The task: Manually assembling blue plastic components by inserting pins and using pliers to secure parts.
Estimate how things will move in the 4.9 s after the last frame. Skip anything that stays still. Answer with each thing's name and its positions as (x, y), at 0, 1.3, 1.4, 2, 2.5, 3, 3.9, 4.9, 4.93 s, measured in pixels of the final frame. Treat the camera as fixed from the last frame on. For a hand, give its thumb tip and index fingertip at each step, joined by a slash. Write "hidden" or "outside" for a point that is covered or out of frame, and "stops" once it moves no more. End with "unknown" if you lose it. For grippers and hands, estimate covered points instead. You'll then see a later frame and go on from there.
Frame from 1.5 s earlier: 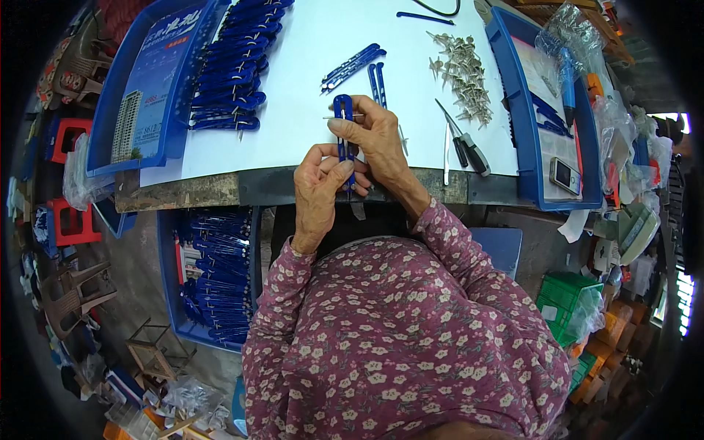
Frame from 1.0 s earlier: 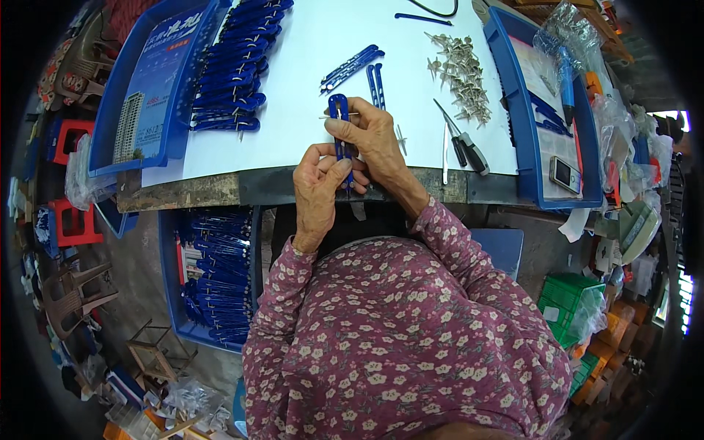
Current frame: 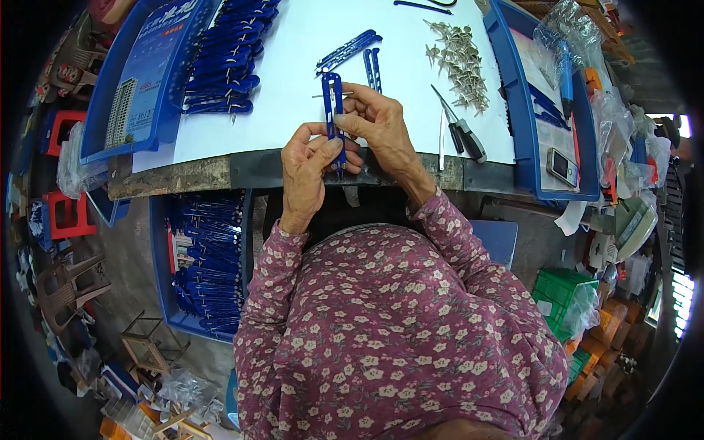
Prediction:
blue two-legged compass assembly: (334, 121) (397, 74) (398, 75) (395, 91) (384, 105) (381, 107) (379, 105) (373, 100) (374, 100)
left hand: (337, 137)/(339, 132) (400, 90)/(402, 87) unknown
right hand: (340, 120)/(336, 91) (401, 70)/(399, 57) (402, 70)/(401, 56) (397, 71)/(397, 64) (383, 88)/(386, 80) (389, 76)/(384, 79) (377, 77)/(383, 49) (373, 67)/(376, 48) (373, 67)/(377, 48)

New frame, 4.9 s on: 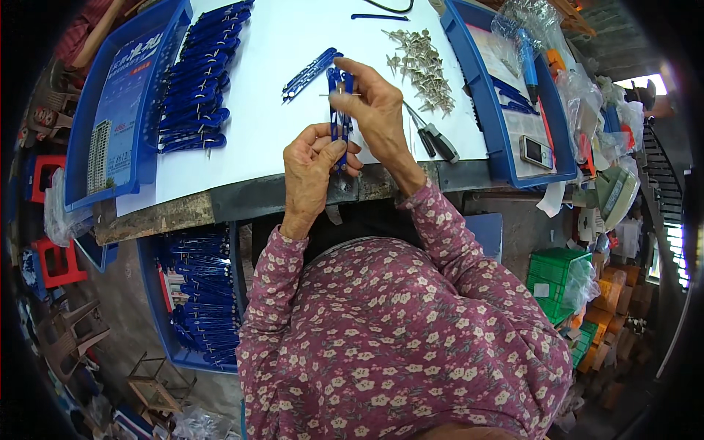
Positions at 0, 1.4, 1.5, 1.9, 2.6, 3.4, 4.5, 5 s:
blue two-legged compass assembly: (341, 120) (351, 95) (351, 95) (350, 103) (347, 163) (335, 124) (331, 86) (339, 91)
left hand: (341, 138)/(343, 131) (356, 109)/(357, 106) unknown
right hand: (336, 87)/(338, 67) (362, 86)/(362, 65) (362, 86)/(361, 66) (359, 96)/(357, 76) (355, 158)/(351, 134) (344, 123)/(342, 97) (355, 116)/(351, 103) (349, 121)/(355, 104)

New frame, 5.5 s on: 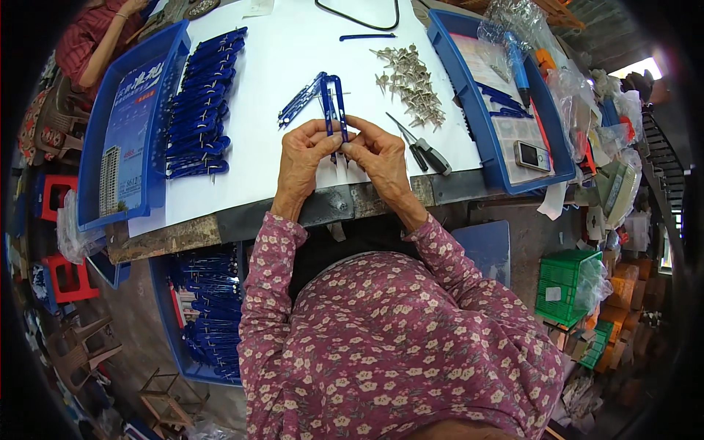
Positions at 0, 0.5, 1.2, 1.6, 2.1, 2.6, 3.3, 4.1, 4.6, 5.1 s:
blue two-legged compass assembly: (336, 117) (337, 120) (340, 111) (341, 118) (335, 117) (334, 116) (371, 126) (339, 118) (337, 123) (316, 138)
left hand: (339, 136)/(342, 128) (339, 141)/(341, 130) (345, 135)/(345, 121) (345, 140)/(346, 127) (336, 132)/(341, 126) (332, 129)/(338, 124) (342, 151)/(343, 154) (338, 131)/(342, 128) (339, 132)/(343, 133) (317, 151)/(321, 148)
right hand: (345, 147)/(346, 121) (350, 149)/(348, 122) (355, 137)/(352, 110) (356, 142)/(352, 119) (349, 143)/(348, 117) (343, 147)/(341, 120) (404, 100)/(394, 92) (347, 132)/(341, 115) (346, 135)/(340, 116) (328, 153)/(323, 132)

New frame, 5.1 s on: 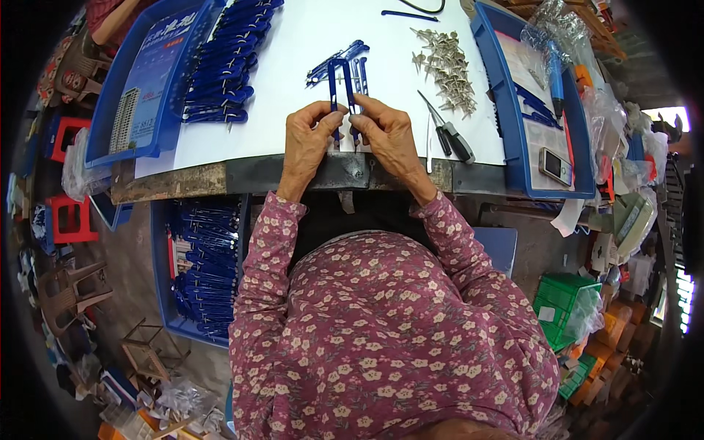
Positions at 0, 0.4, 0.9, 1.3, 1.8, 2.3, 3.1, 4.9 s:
right hand: (353, 119)/(352, 97) (348, 112)/(343, 94) (348, 109)/(342, 91) (351, 109)/(345, 91) (353, 110)/(347, 93) (354, 110)/(348, 93) (351, 110)/(347, 93) (358, 101)/(353, 98)

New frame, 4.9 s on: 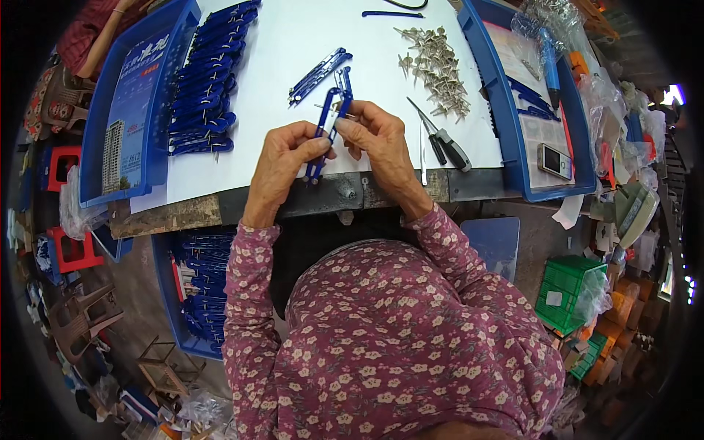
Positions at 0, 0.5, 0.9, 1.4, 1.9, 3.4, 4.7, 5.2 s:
blue two-legged compass assembly: (327, 134) (332, 141) (303, 150) (270, 134) (211, 56) hidden hidden hidden
single blue compass leg: (349, 84) (349, 84) (349, 84) (349, 84) (349, 84) (349, 84) (373, 85) (357, 89)
left hand: (324, 140)/(328, 142) (327, 153)/(333, 156) (285, 163)/(290, 165) (240, 134)/(245, 117) (248, 178)/(249, 161) (319, 92)/(323, 88) (358, 98)/(351, 95) (349, 90)/(347, 75)
right hand: (344, 122)/(339, 116) (341, 124)/(336, 138) (325, 130)/(320, 134) (302, 100)/(312, 120) (237, 36)/(243, 49) (411, 178)/(399, 178) (386, 199)/(378, 194) (469, 158)/(462, 157)

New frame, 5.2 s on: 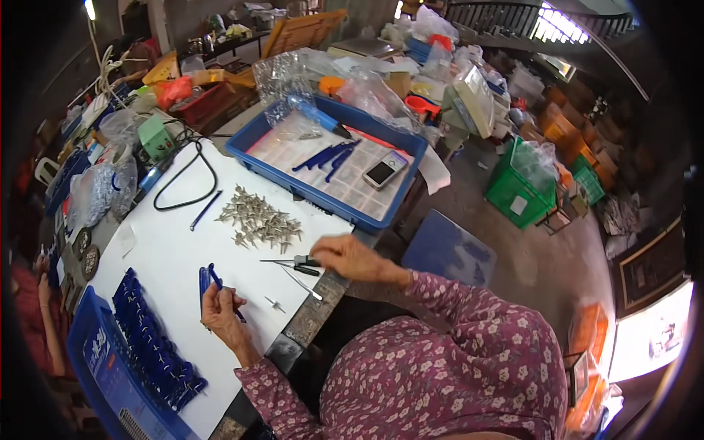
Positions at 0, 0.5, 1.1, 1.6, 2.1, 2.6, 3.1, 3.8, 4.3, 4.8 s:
single blue compass leg: (225, 293) (231, 296) (228, 303) (247, 308) (257, 306) (253, 319) (260, 325) (264, 327) (266, 329) (271, 327)
metal pin with thumbwheel: hidden hidden hidden hidden hidden hidden hidden (285, 239) (268, 315) (274, 309)
left hand: (227, 291)/(218, 283) (223, 291)/(221, 284) (213, 296)/(215, 287) (239, 302)/(241, 295) (254, 299)/(254, 289) (250, 312)/(254, 304) (255, 316)/(264, 311) (252, 314)/(260, 309) (254, 320)/(262, 311) (259, 317)/(270, 306)
right hand: (320, 258)/(317, 260) (344, 203)/(340, 202) (351, 199)/(344, 198) (343, 175)/(343, 173) (333, 166)/(332, 162) (303, 228)/(298, 224) (289, 243)/(286, 236) (290, 241)/(288, 234) (274, 315)/(270, 318) (277, 303)/(272, 313)

